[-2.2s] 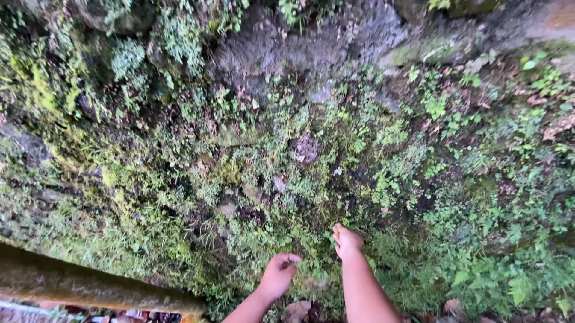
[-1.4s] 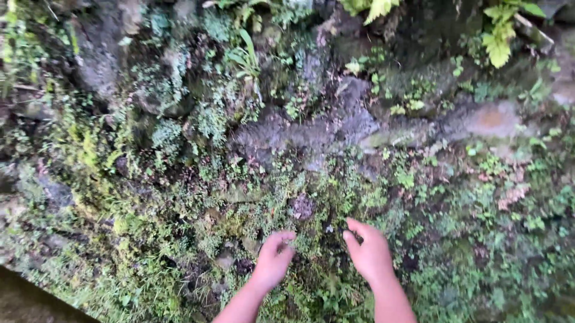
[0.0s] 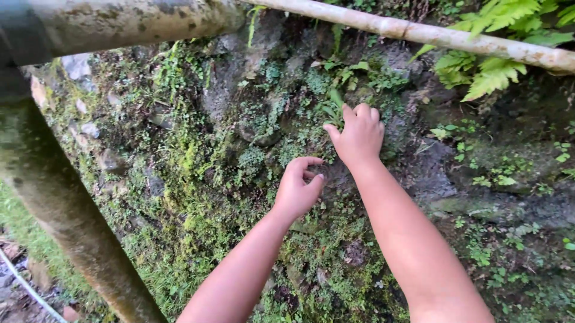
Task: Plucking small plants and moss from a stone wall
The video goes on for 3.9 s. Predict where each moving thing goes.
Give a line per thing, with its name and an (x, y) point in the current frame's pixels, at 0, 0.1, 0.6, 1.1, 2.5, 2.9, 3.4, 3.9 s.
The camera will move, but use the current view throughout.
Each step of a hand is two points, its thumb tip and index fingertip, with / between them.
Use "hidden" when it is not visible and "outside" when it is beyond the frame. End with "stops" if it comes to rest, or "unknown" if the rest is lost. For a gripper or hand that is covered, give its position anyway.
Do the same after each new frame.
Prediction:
narrow-leaved green plant: (334, 108) (328, 122) (357, 118) hidden hidden hidden hidden hidden
small dark clump of plant bits: (308, 177) (305, 177) (296, 181) (326, 194) (358, 200) (361, 201) (355, 184) (351, 181)
left hand: (321, 178)/(321, 163) (317, 178)/(318, 163) (309, 182)/(310, 169) (337, 196)/(340, 184) (364, 206)/(368, 196) (367, 207)/(371, 197) (367, 190)/(368, 178) (362, 187)/(362, 173)
right hand: (328, 129)/(344, 109) (329, 125)/(335, 119) (365, 117)/(350, 115) (395, 169)/(414, 187) (405, 165)/(407, 163) (405, 153)/(412, 139) (419, 129)/(428, 114) (406, 132)/(396, 136)

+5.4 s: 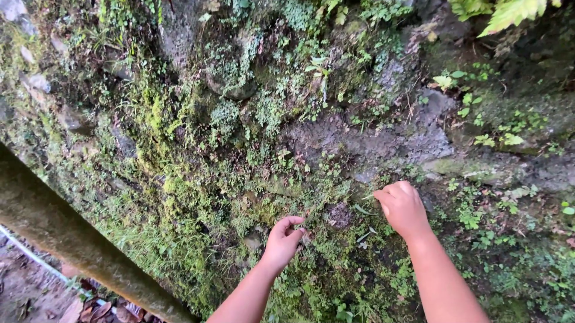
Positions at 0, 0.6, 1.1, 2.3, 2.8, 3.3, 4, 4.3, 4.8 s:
small dark clump of plant bits: (295, 231) (299, 236) (322, 246) (340, 262) (355, 295) (343, 288) (346, 290) (354, 282) (368, 261)
left hand: (302, 231)/(304, 221) (308, 238)/(310, 228) (331, 249)/(333, 239) (352, 267)/(353, 256) (365, 301)/(370, 293) (352, 294)/(355, 284) (357, 298)/(359, 289) (364, 288)/(365, 279) (378, 270)/(378, 260)
right hand: (382, 198)/(375, 194) (392, 242)/(384, 223) (397, 232)/(389, 229) (422, 279)/(419, 266) (407, 274)/(406, 269) (449, 304)/(441, 300) (407, 283)/(411, 281) (442, 276)/(461, 265) (491, 269)/(493, 267)

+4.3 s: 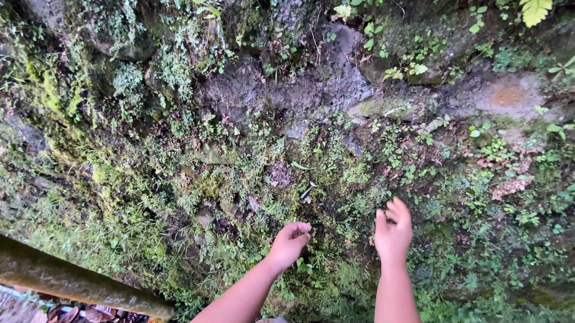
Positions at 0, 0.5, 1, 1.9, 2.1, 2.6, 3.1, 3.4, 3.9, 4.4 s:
small dark clump of plant bits: (300, 233) (308, 211) (335, 192) (357, 156) (355, 158) (308, 167) hidden hidden hidden hidden
left hand: (309, 237)/(311, 229) (318, 218)/(318, 209) (343, 198)/(348, 188) (368, 164)/(371, 154) (366, 166)/(374, 159) (322, 172)/(328, 155) outside unknown
right hand: (379, 212)/(395, 199) (417, 197)/(419, 195) (422, 170)/(423, 168) (436, 135)/(442, 135) (406, 151)/(417, 145) (431, 160)/(424, 161) outside outside outside outside

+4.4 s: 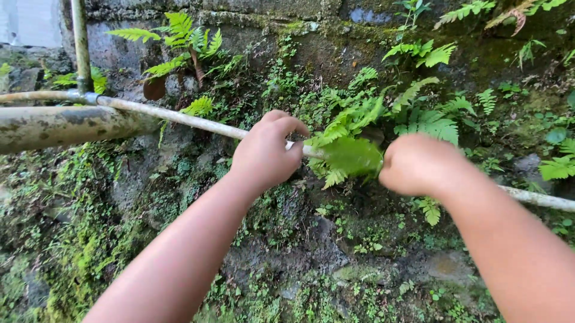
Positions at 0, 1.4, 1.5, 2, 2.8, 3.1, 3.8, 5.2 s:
bunch of light green fern fronds: (350, 154) (347, 120) (350, 117) (427, 72) (338, 115) (400, 67) (354, 230) hidden
dark green fern frond: (431, 126) (431, 126) (431, 126) (431, 126) (431, 126) (431, 126) (431, 126) (442, 93)
left hand: (299, 146)/(307, 137) (304, 141)/(308, 129) (302, 141)/(306, 129) (298, 142)/(298, 133) (287, 142)/(289, 136) (285, 140)/(286, 133) (295, 194)/(300, 187) (333, 149)/(337, 140)
right hand: (392, 179)/(396, 188) (378, 119)/(374, 130) (384, 117)/(379, 127) (456, 81)/(453, 79) (373, 117)/(366, 124) (424, 87)/(431, 87) (389, 257)/(362, 214) (395, 133)/(404, 126)

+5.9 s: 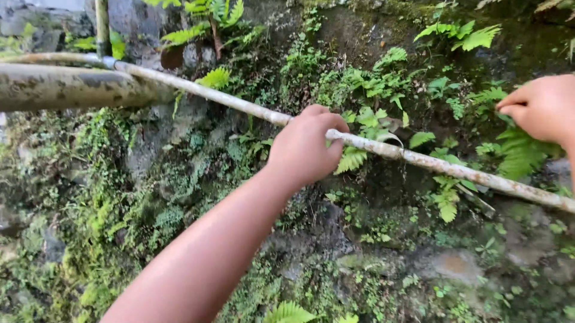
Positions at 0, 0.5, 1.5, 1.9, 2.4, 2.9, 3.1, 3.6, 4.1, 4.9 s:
dark green fern frond: (521, 151) (442, 236) hidden hidden hidden hidden hidden hidden hidden hidden
flat brown tile shard: (401, 131) (401, 131) (391, 130) (388, 130) (355, 202) outside outside hidden hidden hidden
green fern frond: (289, 314) (289, 314) (289, 314) (289, 314) (289, 314) (289, 314) (289, 314) (289, 314) (276, 297) hidden
left hand: (342, 140)/(349, 137) (349, 171)/(356, 161) (301, 172)/(311, 164) (303, 165)/(313, 157) (277, 241)/(286, 231) outside outside outside outside outside
right hand: (501, 107)/(501, 106) (420, 189)/(410, 183) (388, 133)/(414, 117) (389, 130)/(414, 117) (363, 229)/(367, 182) outside outside outside (290, 313)/(294, 289) (342, 319)/(343, 314)

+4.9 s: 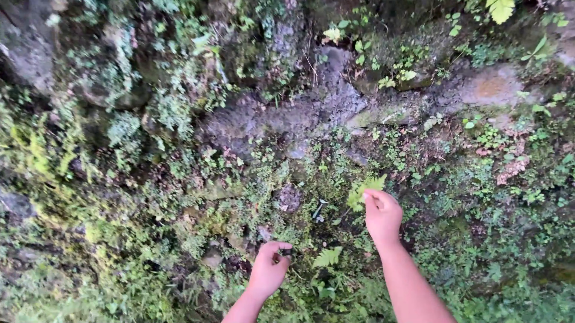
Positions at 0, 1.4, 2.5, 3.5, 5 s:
left hand: (287, 257)/(291, 247) (327, 272)/(342, 248) (413, 290)/(438, 179) outside outside
right hand: (365, 196)/(364, 190) (519, 297)/(490, 280) outside outside outside

